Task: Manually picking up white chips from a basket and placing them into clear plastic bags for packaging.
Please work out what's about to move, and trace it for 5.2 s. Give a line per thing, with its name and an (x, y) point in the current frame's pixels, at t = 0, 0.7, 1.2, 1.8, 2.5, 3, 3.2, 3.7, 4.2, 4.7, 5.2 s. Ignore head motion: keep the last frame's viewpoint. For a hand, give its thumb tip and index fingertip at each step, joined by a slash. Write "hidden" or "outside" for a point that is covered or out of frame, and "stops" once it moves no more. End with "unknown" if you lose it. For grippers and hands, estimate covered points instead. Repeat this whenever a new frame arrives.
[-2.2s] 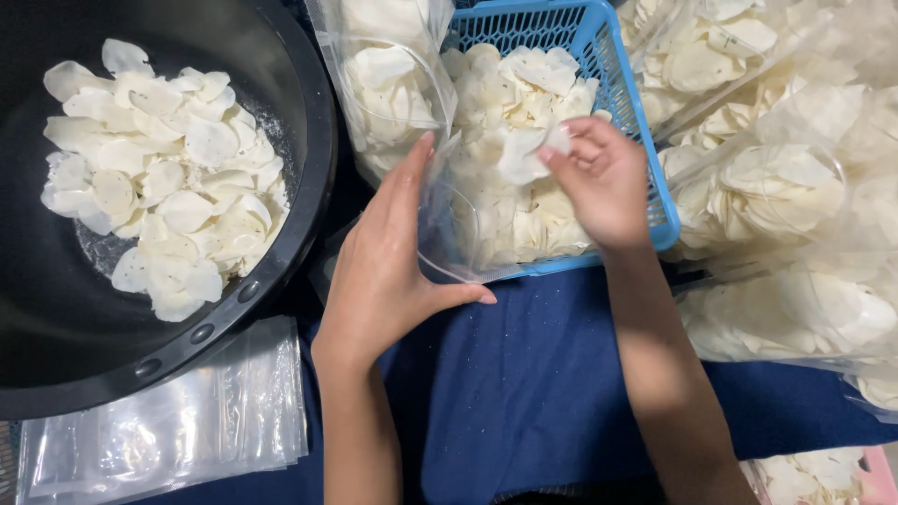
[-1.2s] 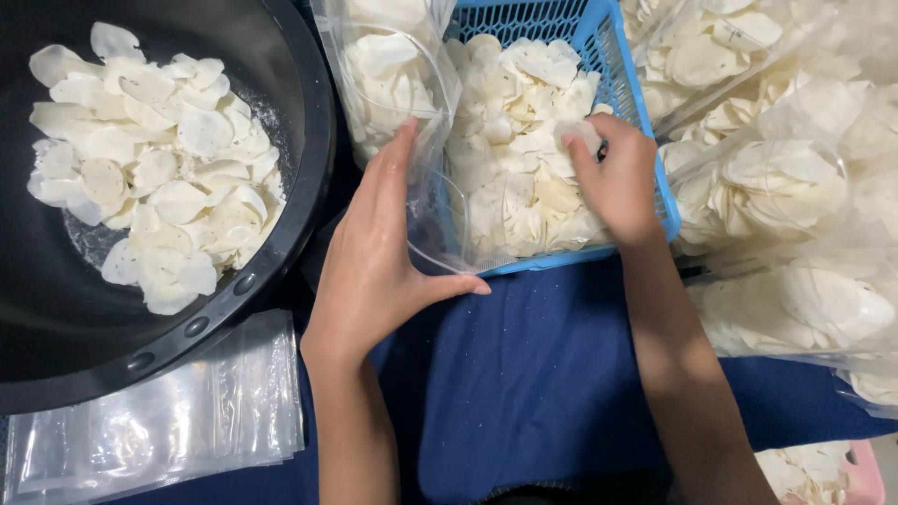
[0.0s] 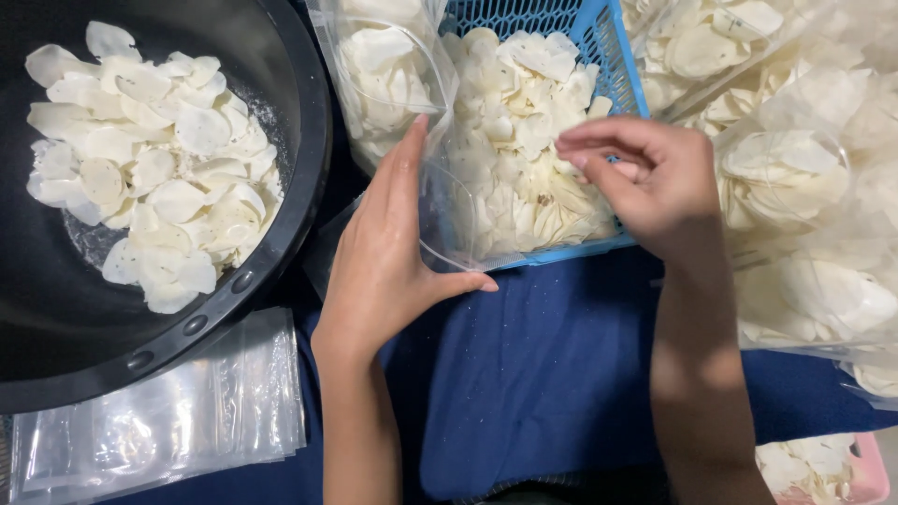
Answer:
white chip: hidden hidden hidden hidden hidden hidden hidden (587, 209) (506, 180) hidden hidden
left hand: (496, 302)/(420, 120) (497, 303)/(423, 121) (501, 302)/(421, 121) (501, 304)/(425, 124) (502, 303)/(427, 123) (500, 300)/(425, 122) (501, 303)/(425, 123) (505, 304)/(426, 120) (507, 307)/(436, 125) (513, 310)/(442, 130) (514, 311)/(444, 128)
right hand: (582, 169)/(569, 145) (601, 146)/(603, 132) (565, 171)/(551, 154) (561, 223)/(542, 191) (614, 121)/(612, 102) (552, 177)/(545, 163) (531, 228)/(541, 212) (582, 214)/(582, 202) (549, 172)/(533, 121) (589, 198)/(583, 188) (621, 147)/(631, 110)

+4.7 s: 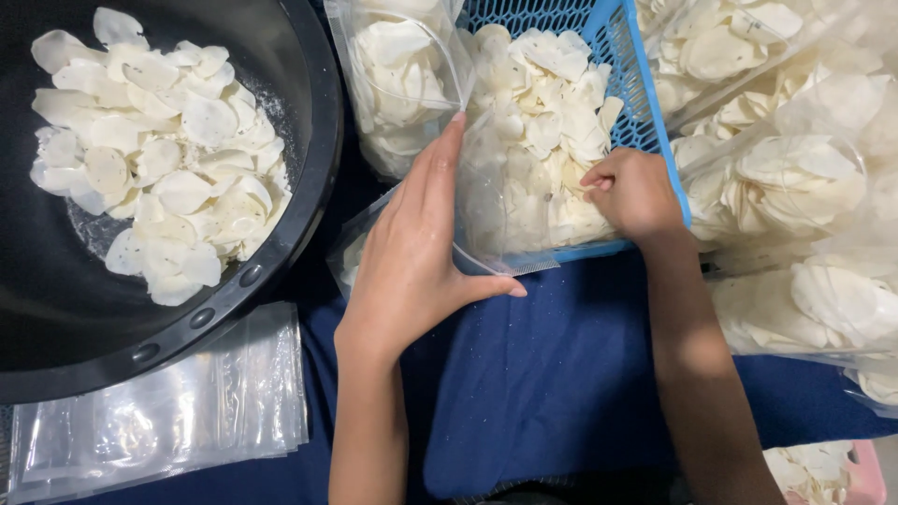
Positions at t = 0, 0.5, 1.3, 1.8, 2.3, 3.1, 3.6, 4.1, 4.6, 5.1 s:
clear plastic zip bag: (474, 219) (476, 217) (471, 216) (472, 217) (479, 217) (462, 196) (472, 202) (476, 196) (475, 199) (477, 204)
white chip: hidden hidden hidden (563, 202) (510, 218) hidden hidden hidden hidden hidden
pair of white chips: hidden hidden hidden hidden hidden (564, 141) (593, 119) hidden hidden hidden
pair of white chips: hidden hidden hidden hidden hidden hidden hidden hidden (590, 164) (590, 143)
left hand: (523, 305)/(457, 121) (524, 306)/(459, 119) (520, 306)/(450, 117) (520, 303)/(451, 120) (524, 306)/(461, 120) (531, 272)/(412, 97) (538, 277)/(434, 111) (539, 276)/(441, 107) (537, 278)/(439, 107) (538, 281)/(443, 115)
right hand: (596, 195)/(590, 184) (637, 141)/(649, 103) (585, 170)/(587, 164) (552, 213)/(555, 196) (566, 187)/(570, 137) (563, 155)/(556, 127) (586, 137)/(598, 103) (590, 128)/(585, 111) (577, 189)/(577, 161) (594, 158)/(596, 147)

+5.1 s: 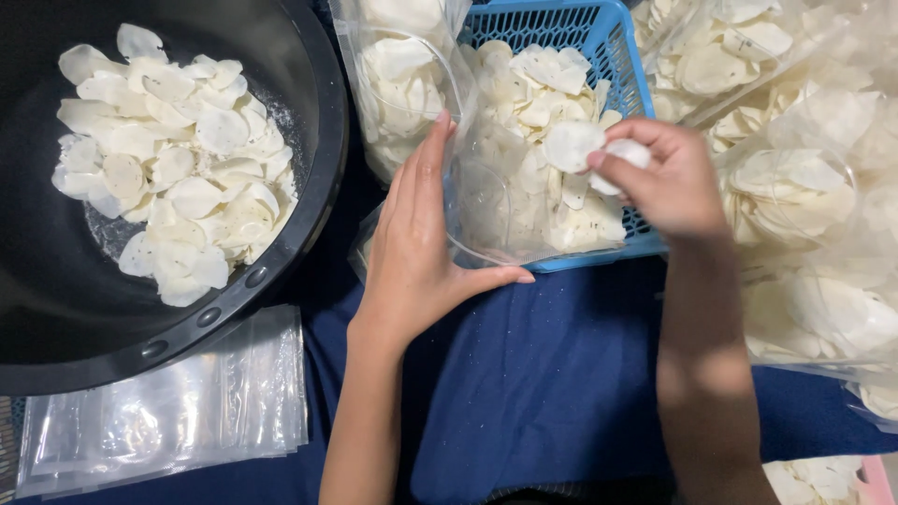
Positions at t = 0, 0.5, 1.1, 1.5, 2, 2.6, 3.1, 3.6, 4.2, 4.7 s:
clear plastic zip bag: (477, 208) (474, 204) (475, 204) (476, 207) (466, 199) (422, 225) (417, 234) (422, 237) (448, 229) (437, 234)
few white chips: hidden hidden (567, 149) (629, 86) hidden hidden hidden hidden hidden hidden
left hand: (537, 283)/(445, 122) (538, 281)/(441, 119) (536, 282)/(442, 119) (540, 286)/(446, 120) (534, 271)/(407, 120) (486, 290)/(369, 176) (480, 285)/(345, 210) (472, 273)/(368, 217) (483, 283)/(374, 215) (481, 285)/(366, 211)
right hand: (594, 166)/(595, 155) (593, 75)/(569, 67) (566, 153)/(569, 145) (630, 76)/(647, 69) (565, 70)/(561, 67) (561, 218)/(540, 171) (541, 152)/(544, 140) (475, 116)/(478, 104) (529, 115)/(518, 92) (478, 129)/(466, 92)

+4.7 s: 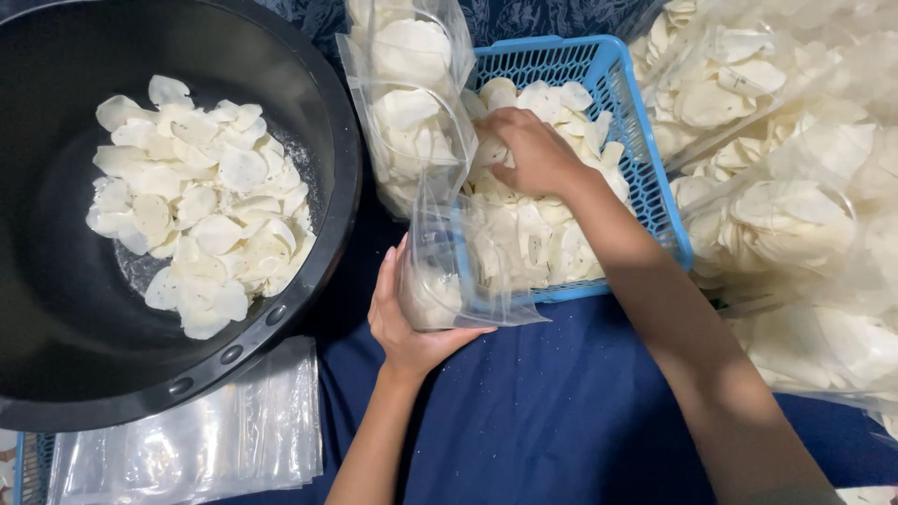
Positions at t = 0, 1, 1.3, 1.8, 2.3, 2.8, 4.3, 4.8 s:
left hand: (499, 316)/(390, 246) (496, 309)/(391, 245) (498, 311)/(396, 246) (507, 326)/(394, 246) (500, 317)/(399, 248) (503, 309)/(407, 244) (500, 315)/(404, 243) (500, 300)/(412, 245)
right hand: (494, 164)/(483, 129) (475, 148)/(474, 147) (520, 212)/(507, 204) (620, 195)/(602, 178) (539, 168)/(514, 134) (569, 139)/(588, 99) (525, 227)/(505, 189) (581, 149)/(595, 113)

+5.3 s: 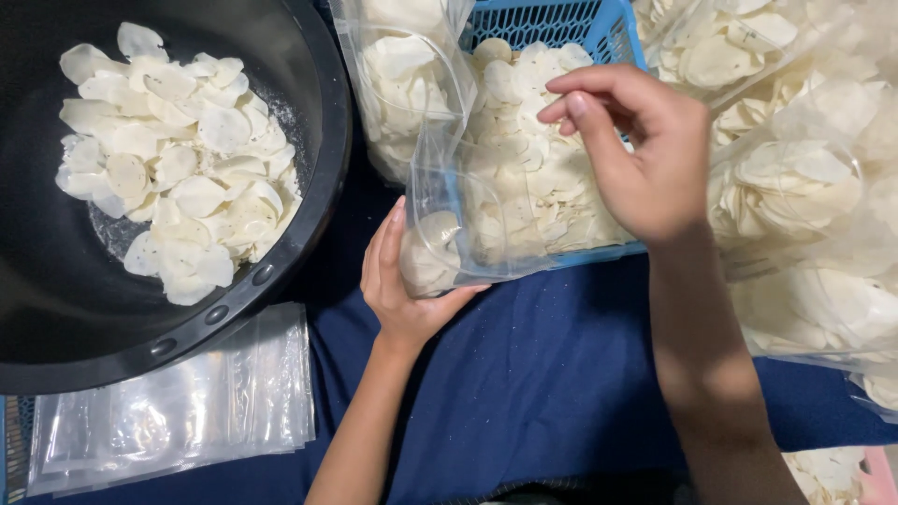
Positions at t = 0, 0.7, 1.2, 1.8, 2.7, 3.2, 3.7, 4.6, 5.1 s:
white chip: hidden hidden hidden hidden hidden (561, 149) (552, 166) hidden hidden
right hand: (563, 115)/(543, 99) (579, 117)/(575, 71) (534, 159)/(531, 145) (531, 167)/(538, 160) (565, 135)/(559, 129) (559, 158)/(563, 138) (544, 163)/(552, 148) (556, 210)/(557, 199) (532, 190)/(518, 166)

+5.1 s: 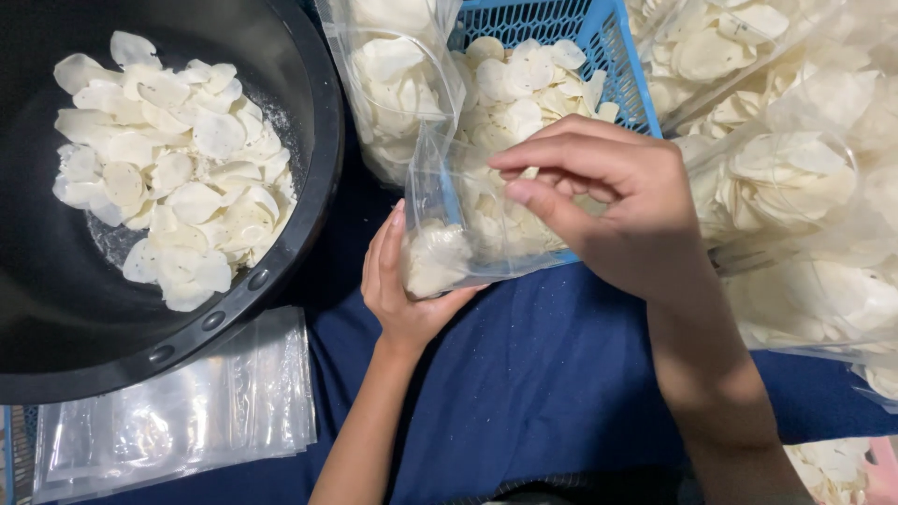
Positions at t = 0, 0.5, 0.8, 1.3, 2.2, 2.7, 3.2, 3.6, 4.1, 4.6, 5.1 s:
clear plastic zip bag: (456, 227) (455, 229) (454, 226) (457, 225) (456, 225) (350, 300) (374, 298) (460, 276) (480, 268) (424, 245) (467, 202)
oval white chip: hidden hidden (578, 220) (601, 108) hidden hidden hidden hidden hidden hidden hidden
small white chip piece: hidden hidden hidden hidden hidden (392, 236) (479, 270) (583, 311) hidden hidden hidden
left hand: (488, 269)/(397, 216) (489, 272)/(395, 213) (489, 271)/(396, 212) (489, 269)/(398, 215) (487, 270)/(395, 216) (426, 324)/(295, 299) (436, 338)/(313, 297) (492, 319)/(397, 245) (542, 308)/(404, 217) (483, 282)/(340, 197) (510, 277)/(424, 126)
right hand: (524, 187)/(510, 163) (567, 190)/(567, 181) (587, 223)/(580, 208) (609, 121)/(629, 83) (566, 127)/(571, 99) (436, 268)/(410, 262) (391, 289)/(391, 272) (579, 353)/(589, 287) (552, 266)/(553, 224) (577, 154)/(577, 129) (616, 109)/(636, 66)

